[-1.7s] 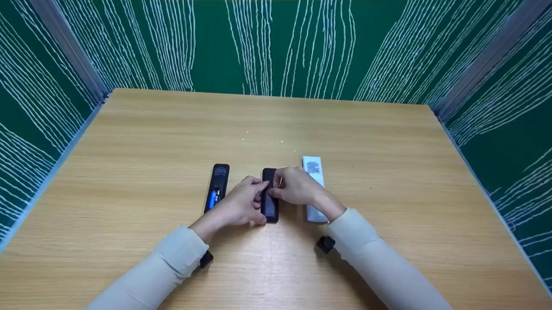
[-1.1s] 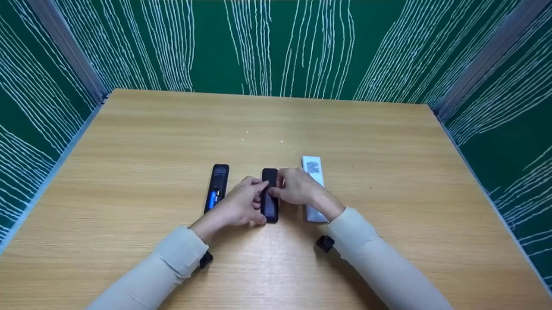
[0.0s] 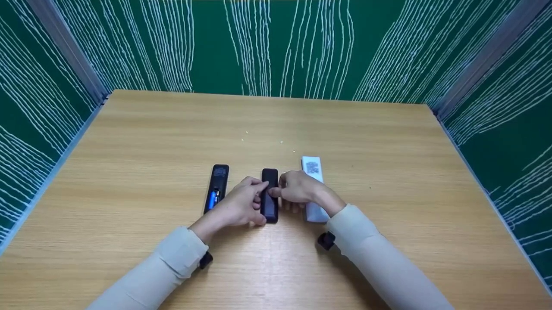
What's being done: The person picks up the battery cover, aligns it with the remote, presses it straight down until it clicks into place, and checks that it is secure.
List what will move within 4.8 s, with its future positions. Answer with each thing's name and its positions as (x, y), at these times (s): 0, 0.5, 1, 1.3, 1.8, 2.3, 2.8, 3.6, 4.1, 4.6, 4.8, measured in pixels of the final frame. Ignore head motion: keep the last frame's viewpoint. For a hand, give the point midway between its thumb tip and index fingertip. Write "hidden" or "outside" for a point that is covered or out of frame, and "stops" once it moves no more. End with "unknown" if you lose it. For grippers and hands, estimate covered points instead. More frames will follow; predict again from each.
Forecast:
right hand: (286, 193) (286, 193) (286, 193) (286, 193) (286, 193) (286, 192) (287, 192) (288, 195) (288, 199) (288, 205) (288, 207)

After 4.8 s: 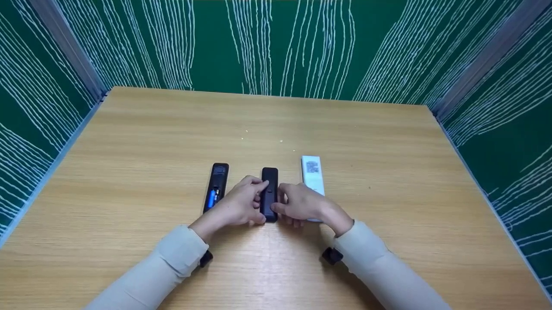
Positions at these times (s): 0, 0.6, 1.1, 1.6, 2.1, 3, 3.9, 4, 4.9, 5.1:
left hand: (278, 198) (278, 198) (277, 198) (278, 198) (278, 198) (278, 199) (278, 198) (278, 198) (269, 185) (262, 181)
right hand: (287, 206) (287, 205) (288, 199) (288, 195) (288, 197) (287, 206) (289, 197) (288, 197) (288, 191) (288, 188)

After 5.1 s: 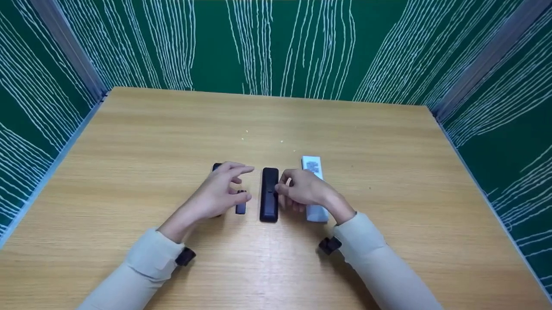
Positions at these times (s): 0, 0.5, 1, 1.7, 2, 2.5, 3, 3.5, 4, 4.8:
left hand: (263, 180) (245, 170) (227, 172) (222, 177) (222, 182) (224, 187) (224, 190) stops
right hand: (289, 188) (289, 181) (282, 176) (265, 173) (258, 175) (253, 181) (252, 184) (256, 185) (250, 190) (252, 194)

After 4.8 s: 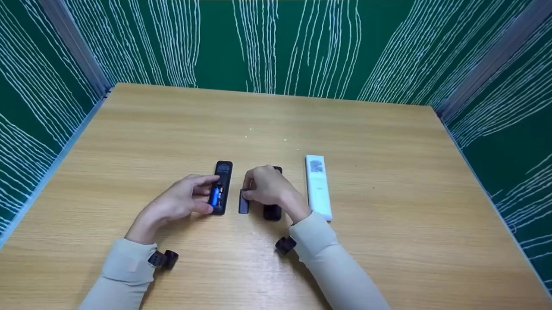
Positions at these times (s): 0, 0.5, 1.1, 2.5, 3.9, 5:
black battery cover: (244, 201) (243, 198) (231, 189) (217, 195) stops
right hand: (255, 192) (255, 187) (245, 177) (231, 181) stops

